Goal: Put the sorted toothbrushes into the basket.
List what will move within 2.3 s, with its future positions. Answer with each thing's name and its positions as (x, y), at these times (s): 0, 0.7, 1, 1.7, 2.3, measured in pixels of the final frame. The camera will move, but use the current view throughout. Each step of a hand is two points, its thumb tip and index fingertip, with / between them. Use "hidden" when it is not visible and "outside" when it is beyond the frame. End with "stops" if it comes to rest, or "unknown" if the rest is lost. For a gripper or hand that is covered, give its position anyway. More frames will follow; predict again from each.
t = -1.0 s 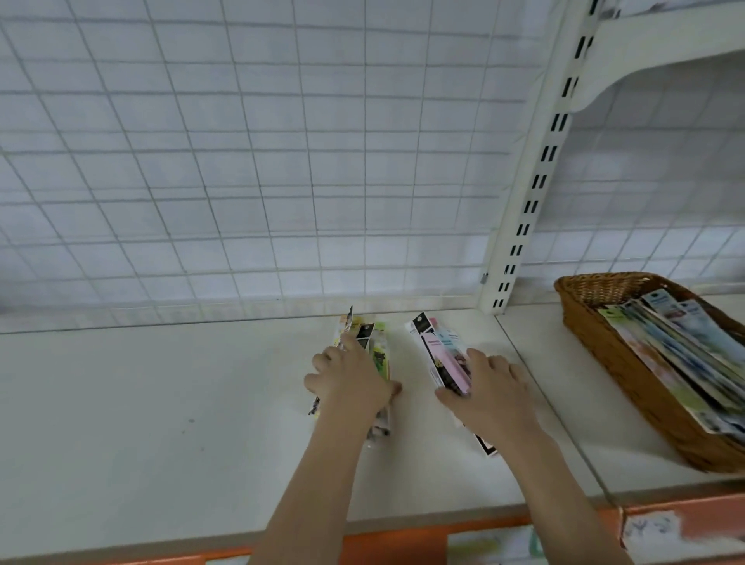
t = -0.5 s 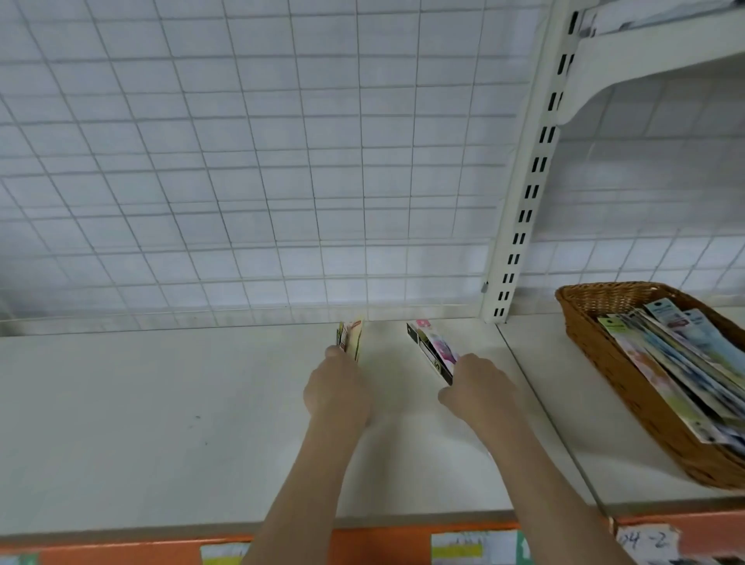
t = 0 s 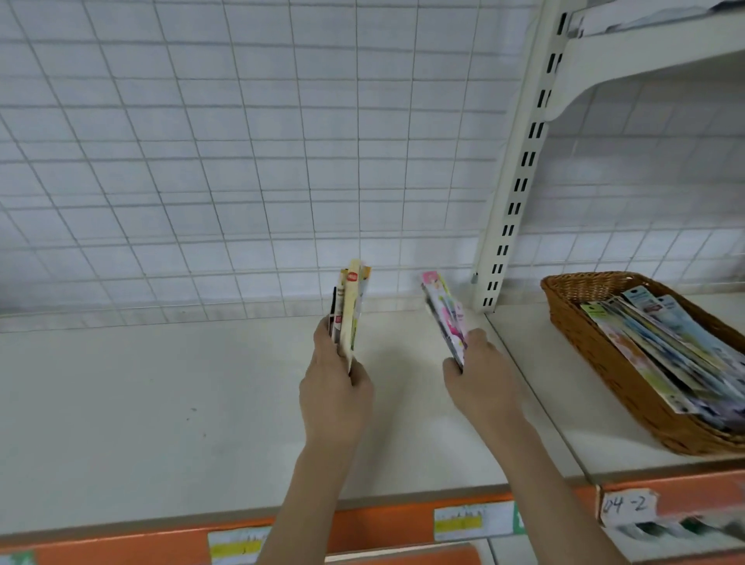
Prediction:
green and yellow toothbrush pack bundle: (347, 326) (375, 303) (496, 312) (619, 327) (672, 314)
pink and black toothbrush pack bundle: (452, 328) (613, 269) (712, 278) (685, 322) (670, 343)
left hand: (348, 360)/(331, 312) (395, 317)/(376, 291) (519, 319)/(502, 298) (635, 342)/(620, 316) (697, 332)/(649, 260)
right hand: (455, 353)/(466, 345) (593, 288)/(603, 279) (696, 298)/(701, 247) (703, 336)/(693, 318) outside/(737, 359)

